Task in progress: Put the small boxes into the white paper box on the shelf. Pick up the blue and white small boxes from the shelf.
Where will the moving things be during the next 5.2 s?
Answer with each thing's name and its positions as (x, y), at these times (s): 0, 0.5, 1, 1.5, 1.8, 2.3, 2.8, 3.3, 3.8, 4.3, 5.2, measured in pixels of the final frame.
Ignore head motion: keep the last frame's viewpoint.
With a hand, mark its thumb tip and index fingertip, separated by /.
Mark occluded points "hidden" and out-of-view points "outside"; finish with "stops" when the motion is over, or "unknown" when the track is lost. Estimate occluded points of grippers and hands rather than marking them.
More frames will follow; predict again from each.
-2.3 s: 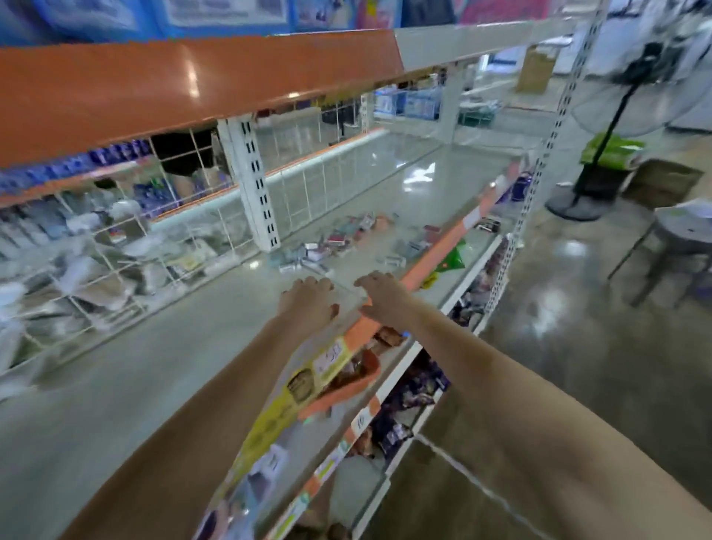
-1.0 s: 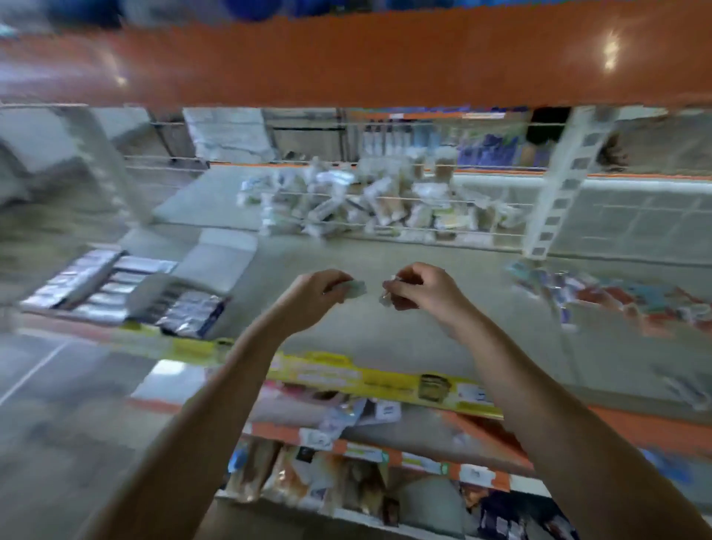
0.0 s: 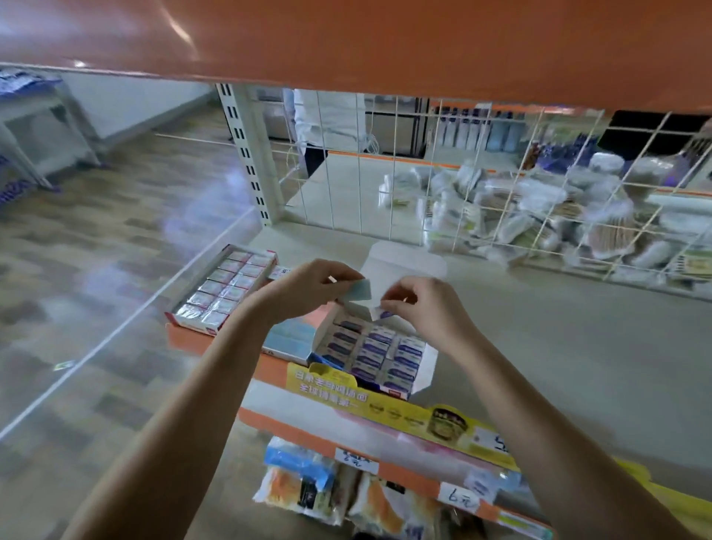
light blue eraser: (356, 291) (351, 286) (344, 294) (321, 275) (315, 296) (319, 302) stops
blue and white small box: (383, 313) (367, 308) (362, 320) (353, 318) (353, 318) (353, 318) hidden hidden hidden hidden hidden
blue and white small box: hidden hidden hidden hidden hidden hidden hidden hidden outside (649, 321) (367, 301)
blue and white small box: hidden hidden hidden hidden hidden hidden hidden hidden outside (695, 327) (397, 323)
left hand: (351, 282)/(365, 277) (346, 281)/(364, 277) (343, 287)/(360, 286) (322, 271)/(334, 264) (317, 289)/(326, 288) (319, 298)/(323, 297) (413, 236)/(420, 237) outside outside (663, 312)/(662, 303) (361, 304)/(371, 292)
right hand: (380, 303)/(382, 302) (363, 308)/(364, 305) (366, 320)/(360, 309) (359, 316)/(354, 310) (363, 305)/(357, 297) (359, 300)/(354, 295) (437, 280)/(436, 267) outside outside (689, 329)/(682, 320) (403, 321)/(394, 306)

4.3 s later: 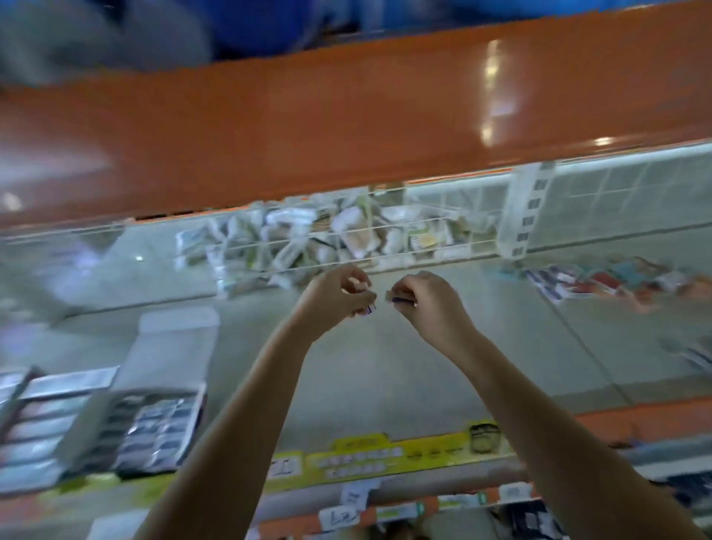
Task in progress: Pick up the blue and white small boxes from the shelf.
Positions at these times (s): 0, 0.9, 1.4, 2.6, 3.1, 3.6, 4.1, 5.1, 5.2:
blue and white small box: (366, 306) (119, 385) (104, 385) (166, 397) hidden hidden hidden (190, 394) (188, 393)
blue and white small box: (400, 297) (162, 393) (149, 401) (182, 396) hidden hidden hidden hidden hidden
left hand: (373, 295)/(368, 288) (115, 390)/(119, 374) (98, 385)/(104, 368) (174, 392)/(178, 381) (175, 390)/(195, 377) (167, 389)/(182, 381) (166, 387)/(176, 374) (181, 394)/(193, 378) (181, 392)/(190, 376)
right hand: (396, 300)/(393, 295) (162, 390)/(157, 376) (152, 395)/(145, 389) (199, 389)/(206, 370) stops

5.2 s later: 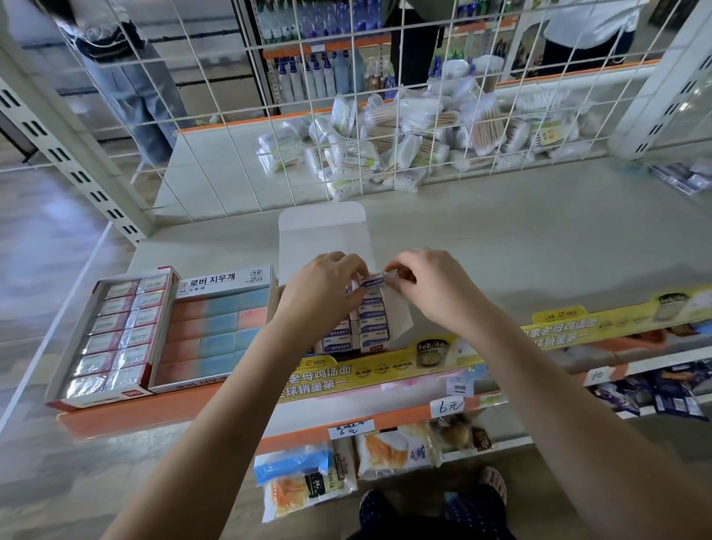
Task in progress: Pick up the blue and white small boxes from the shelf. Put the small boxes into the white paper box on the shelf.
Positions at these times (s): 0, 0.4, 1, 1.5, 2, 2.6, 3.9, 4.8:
blue and white small box: hidden hidden hidden hidden hidden (688, 187) (436, 253) (304, 339)
red and white small box: hidden hidden hidden hidden hidden (711, 185) (480, 225) (329, 279)
left hand: (366, 280)/(366, 266) (371, 280)/(368, 265) (372, 277)/(372, 269) (497, 212)/(490, 191) (703, 212)/(698, 186) (708, 191)/(679, 175) (430, 260)/(432, 247) (314, 340)/(312, 325)
right hand: (385, 272)/(384, 263) (387, 271)/(385, 261) (388, 272)/(383, 258) (485, 235)/(479, 214) outside outside (492, 214)/(482, 230) (325, 268)/(326, 276)

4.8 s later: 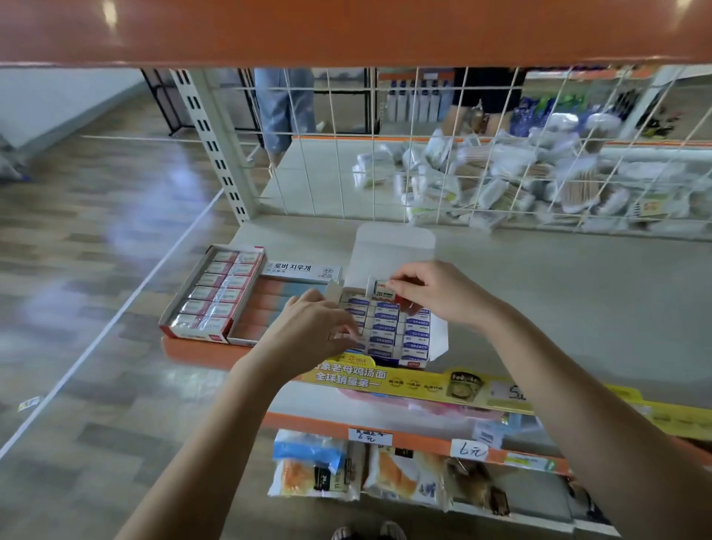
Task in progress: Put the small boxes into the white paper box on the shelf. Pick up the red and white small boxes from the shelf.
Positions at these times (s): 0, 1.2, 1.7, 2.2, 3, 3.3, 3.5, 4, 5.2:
red and white small box: (388, 293) (172, 304) (167, 315) hidden hidden hidden hidden hidden hidden
red and white small box: hidden hidden hidden hidden outside outside outside outside (223, 340)
red and white small box: hidden hidden hidden hidden outside outside outside outside (259, 303)
left hand: (362, 340)/(363, 328) (165, 332)/(172, 317) (162, 309)/(163, 309) (454, 283)/(461, 264) outside outside outside outside (214, 326)/(213, 325)
right hand: (387, 282)/(386, 289) (182, 294)/(189, 294) (180, 306)/(184, 302) (482, 290)/(491, 270) outside outside outside outside (266, 294)/(259, 292)

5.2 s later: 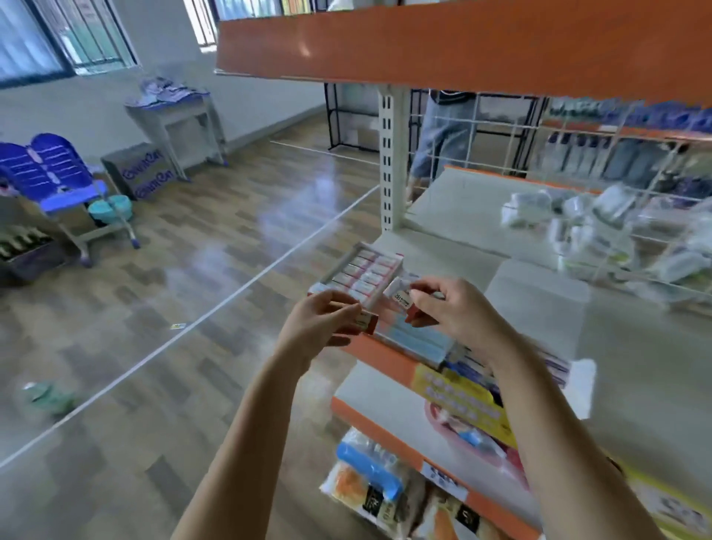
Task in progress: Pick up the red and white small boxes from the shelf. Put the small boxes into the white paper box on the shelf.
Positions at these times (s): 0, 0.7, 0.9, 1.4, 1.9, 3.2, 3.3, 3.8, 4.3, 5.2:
red and white small box: (363, 320) (324, 266) (331, 270) (335, 282) hidden hidden hidden hidden hidden hidden
red and white small box: (402, 298) (344, 286) (344, 294) (349, 304) (346, 300) hidden hidden hidden hidden hidden
pink eraser: hidden hidden hidden hidden hidden outside outside outside outside (548, 501)
pink eraser: hidden hidden hidden hidden hidden hidden hidden outside outside (622, 517)
left hand: (360, 305)/(359, 304) (323, 256)/(325, 256) (330, 261)/(331, 260) (338, 272)/(339, 274) (377, 262)/(385, 261) outside outside outside outside (519, 498)/(530, 462)
right hand: (409, 293)/(401, 290) (349, 280)/(344, 279) (349, 288)/(343, 285) (354, 293)/(349, 292) (393, 288)/(398, 278) outside outside outside outside (617, 492)/(615, 506)

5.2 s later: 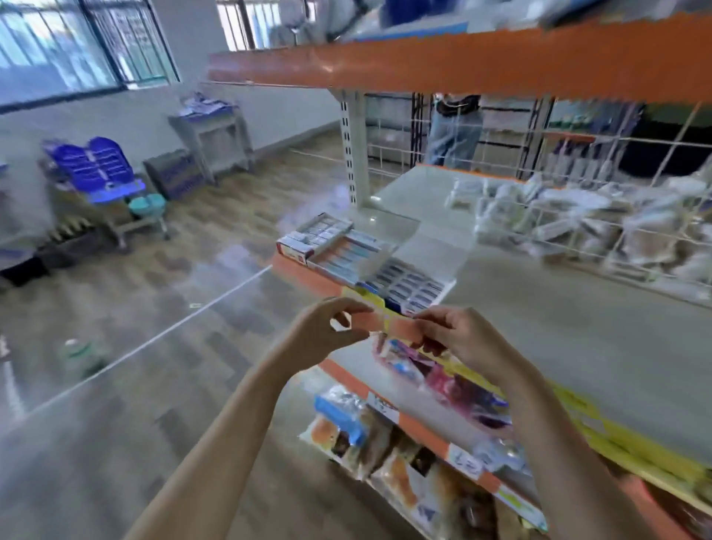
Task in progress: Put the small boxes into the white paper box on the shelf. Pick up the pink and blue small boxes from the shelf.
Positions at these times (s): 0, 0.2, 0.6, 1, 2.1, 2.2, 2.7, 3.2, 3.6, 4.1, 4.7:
pink eraser: (366, 321) (334, 285) (320, 223) (318, 212) (325, 229) (327, 235) (329, 237) hidden hidden hidden hidden
pink eraser: (405, 328) (374, 284) (357, 220) (342, 229) (345, 236) (342, 237) (342, 237) hidden hidden hidden hidden
left hand: (365, 335)/(371, 312) (337, 299)/(342, 278) (322, 237)/(330, 221) (324, 227)/(333, 215) (333, 242)/(345, 233) (336, 246)/(348, 238) (337, 246)/(345, 236) (436, 237)/(451, 227) outside outside outside
right hand: (414, 324)/(407, 328) (379, 282)/(376, 284) (361, 218)/(361, 221) (346, 226)/(350, 231) (349, 239)/(356, 232) (355, 238)/(362, 230) (362, 241)/(366, 232) (453, 246)/(463, 232) outside outside outside

